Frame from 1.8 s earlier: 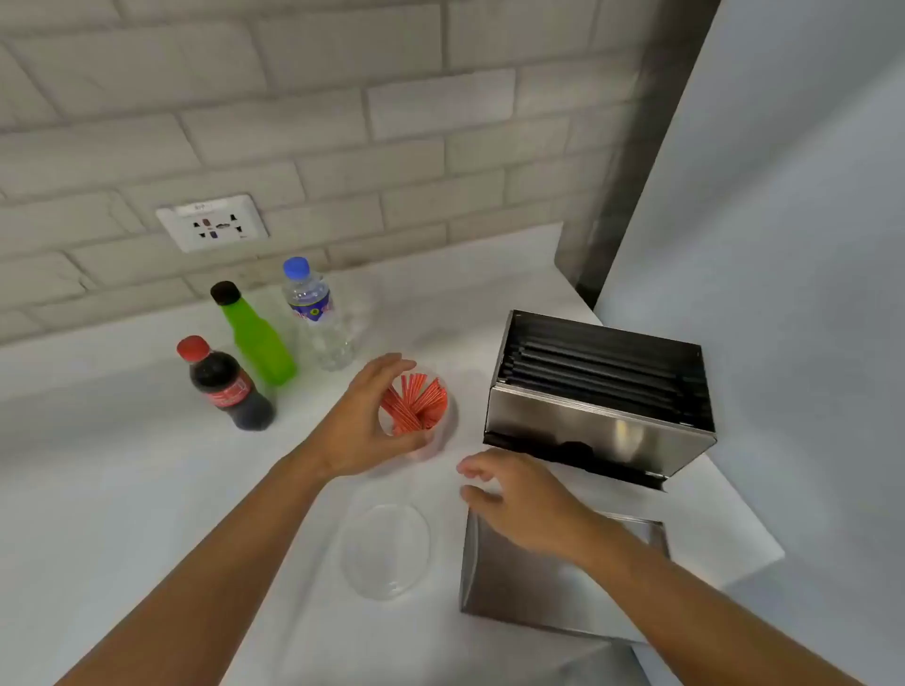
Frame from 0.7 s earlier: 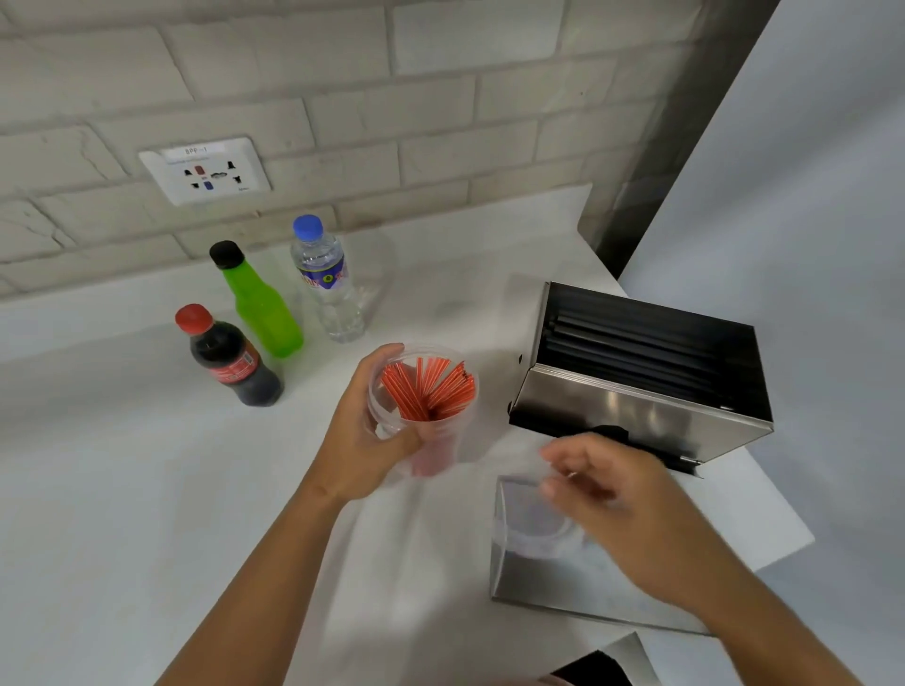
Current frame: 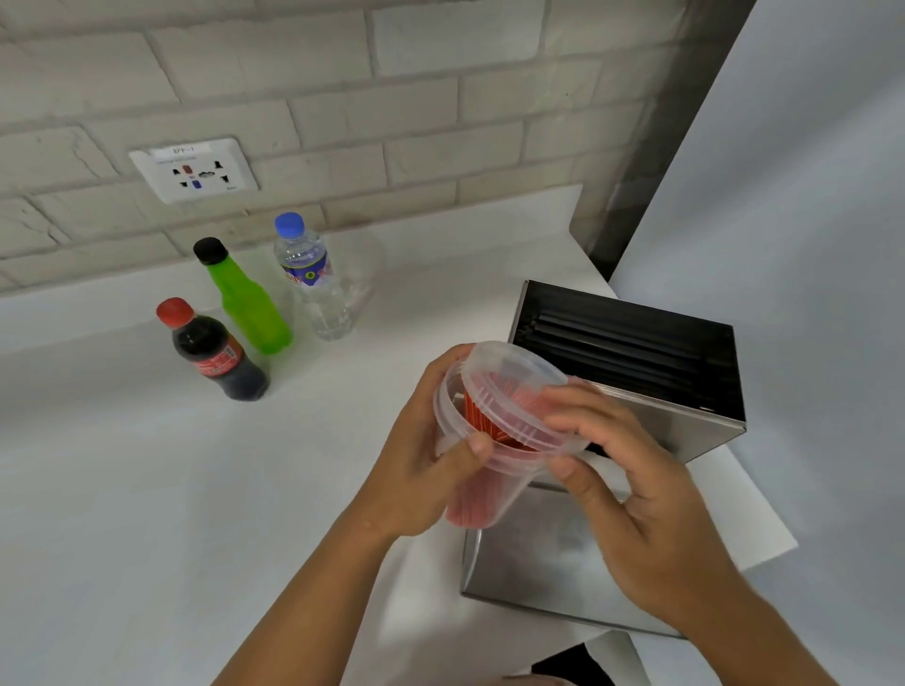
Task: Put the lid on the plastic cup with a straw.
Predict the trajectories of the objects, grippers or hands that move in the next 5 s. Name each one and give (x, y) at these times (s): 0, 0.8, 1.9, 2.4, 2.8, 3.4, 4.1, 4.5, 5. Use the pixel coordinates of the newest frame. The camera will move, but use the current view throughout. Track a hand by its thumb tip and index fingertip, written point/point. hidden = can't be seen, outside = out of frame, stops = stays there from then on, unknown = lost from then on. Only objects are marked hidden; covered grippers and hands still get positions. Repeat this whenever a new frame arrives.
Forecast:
clear plastic cup of red straws: (488, 455) (538, 469) (565, 419) (542, 414) (521, 440) (545, 413) (534, 411) (538, 411) (561, 424)
clear round plastic lid: (518, 396) (551, 404) (592, 367) (577, 374) (560, 414) (590, 379) (575, 381) (575, 381) (590, 401)
left hand: (496, 408)/(487, 346) (506, 386)/(541, 349) (517, 392)/(497, 355) (497, 372)/(504, 382) (489, 373)/(521, 405) (502, 382)/(503, 373) (471, 371)/(492, 373) (473, 374)/(490, 372) (502, 385)/(508, 364)
right hand: (558, 452)/(540, 415) (563, 450)/(557, 393) (611, 411)/(617, 362) (557, 399)/(553, 322) (535, 434)/(529, 340) (579, 379)/(566, 306) (551, 403)/(553, 308) (584, 365)/(563, 306) (622, 356)/(592, 396)

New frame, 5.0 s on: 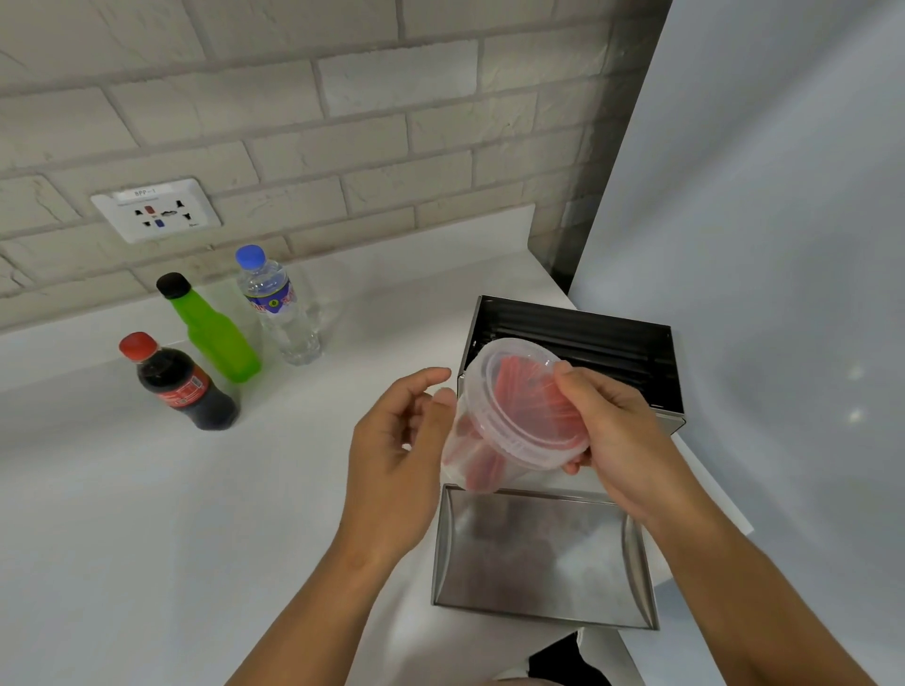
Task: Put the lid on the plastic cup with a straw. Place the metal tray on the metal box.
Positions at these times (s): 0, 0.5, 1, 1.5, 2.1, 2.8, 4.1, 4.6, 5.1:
clear plastic cup of red straws: (502, 424) (505, 420) (484, 437) (401, 448) (352, 441) stops
clear round plastic lid: (527, 402) (507, 409) (487, 425) (400, 435) (349, 425) (338, 423) stops
curved metal tray: (543, 556) (543, 556) (543, 556) (543, 556) (543, 556) (543, 556) (583, 525) (584, 414) (589, 359)
left hand: (444, 392)/(452, 373) (460, 380)/(479, 359) (434, 408)/(448, 371) (344, 414)/(367, 413) (303, 417)/(312, 410) (424, 459)/(428, 451) (554, 571)/(483, 447) (486, 418)/(443, 360) (483, 328)/(471, 351)
right hand: (558, 358)/(534, 398) (550, 364)/(524, 386) (540, 365)/(506, 420) (440, 421)/(424, 431) (385, 419)/(378, 431) (576, 460)/(563, 442) (658, 552)/(641, 552) (769, 476)/(694, 460) (711, 403)/(710, 399)

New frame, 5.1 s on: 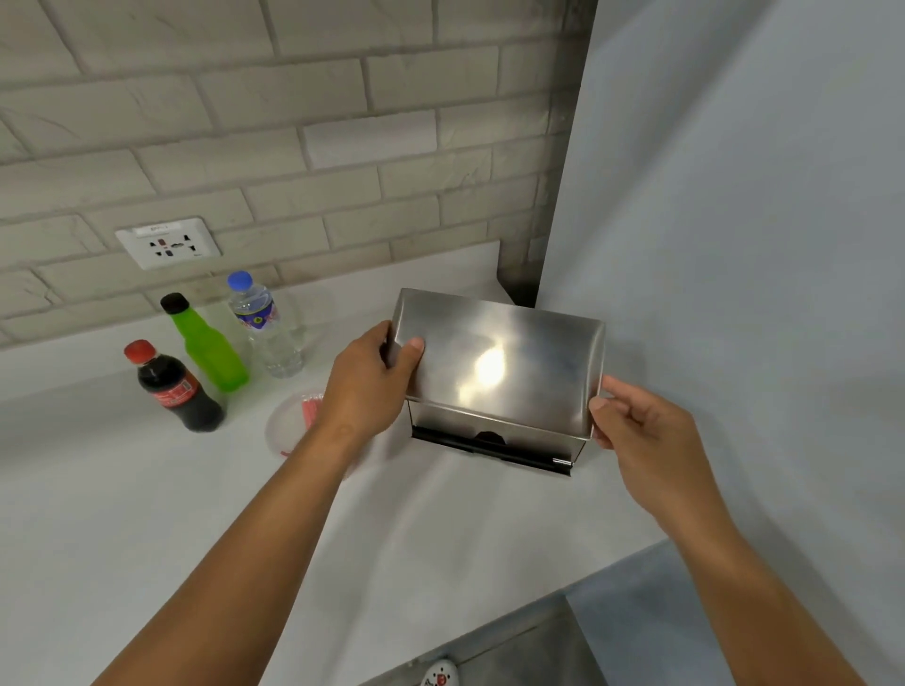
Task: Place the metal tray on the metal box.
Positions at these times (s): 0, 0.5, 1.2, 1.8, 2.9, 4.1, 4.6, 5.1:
curved metal tray: (498, 362) (483, 348) (479, 349) (505, 353) (512, 359) (503, 363) stops
left hand: (414, 336)/(407, 358) (418, 321)/(411, 346) (420, 326)/(410, 355) (451, 333)/(440, 351) (463, 374)/(435, 324) (525, 423)/(541, 371) (527, 420)/(539, 377) (445, 351)/(445, 329)
right hand: (595, 398)/(581, 391) (551, 363)/(550, 400) (543, 360)/(536, 370) (545, 378)/(576, 349) (563, 422)/(586, 373) (567, 420)/(570, 370) (564, 422)/(569, 381) (517, 382)/(519, 355)

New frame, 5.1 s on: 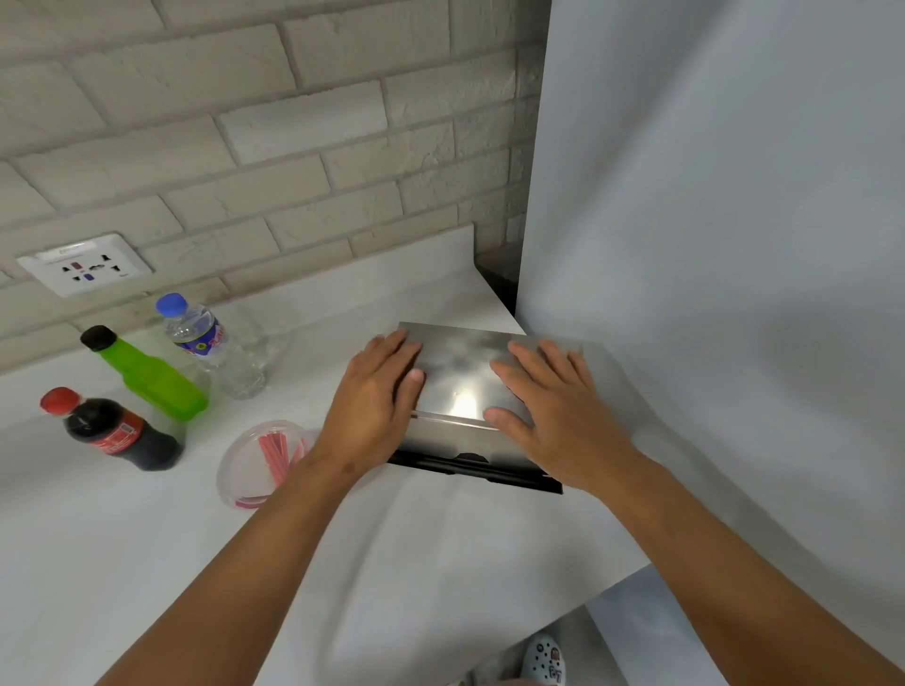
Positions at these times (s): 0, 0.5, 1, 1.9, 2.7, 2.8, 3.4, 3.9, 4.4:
curved metal tray: (481, 376) (485, 373) (485, 374) (478, 379) (485, 377) (484, 380) (475, 403) (469, 391) (443, 345)
metal straw dispenser box: (477, 427) (477, 427) (477, 427) (477, 427) (480, 428) (480, 429) (485, 454) (481, 442) (456, 394)
left hand: (412, 372)/(411, 344) (398, 368)/(394, 334) (390, 367)/(388, 337) (446, 373)/(440, 333) (422, 380)/(389, 340) (419, 384)/(388, 346) (431, 445)/(378, 393) (436, 443)/(375, 392) (413, 389)/(378, 356)
right hand: (493, 407)/(497, 368) (448, 386)/(451, 348) (422, 359)/(426, 328) (490, 365)/(506, 337) (531, 424)/(573, 362) (537, 426)/(576, 363) (529, 442)/(543, 364) (519, 427)/(558, 340) (488, 374)/(521, 304)

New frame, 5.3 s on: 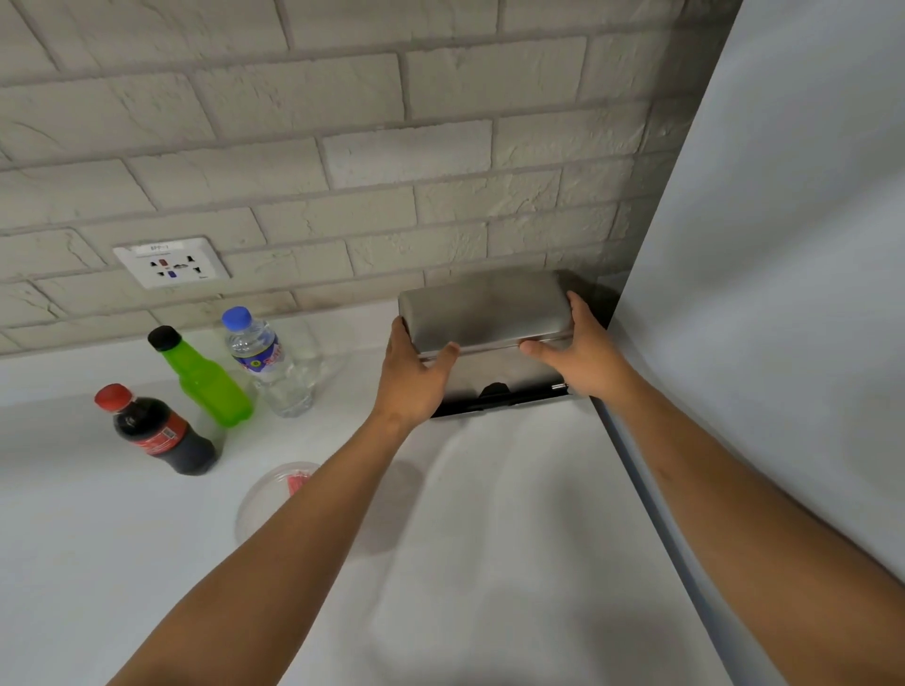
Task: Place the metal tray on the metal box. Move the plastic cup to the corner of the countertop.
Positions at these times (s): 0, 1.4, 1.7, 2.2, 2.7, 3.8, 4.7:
clear plastic cup of red straws: (287, 498) (287, 498) (287, 498) (287, 498) (297, 523) (356, 402) (371, 363)
clear round plastic lid: (279, 499) (279, 499) (279, 499) (279, 499) (292, 510) (353, 384) (368, 343)
left hand: (454, 342)/(425, 317) (458, 333)/(433, 308) (453, 344)/(431, 321) (334, 431)/(337, 396) (259, 535)/(264, 466) (324, 404)/(309, 368) (343, 364)/(323, 333)
right hand: (518, 343)/(560, 291) (522, 333)/(572, 284) (525, 334)/(579, 290) (409, 460)/(419, 410) (305, 555)/(319, 491) (358, 418)/(353, 387) (370, 376)/(380, 349)

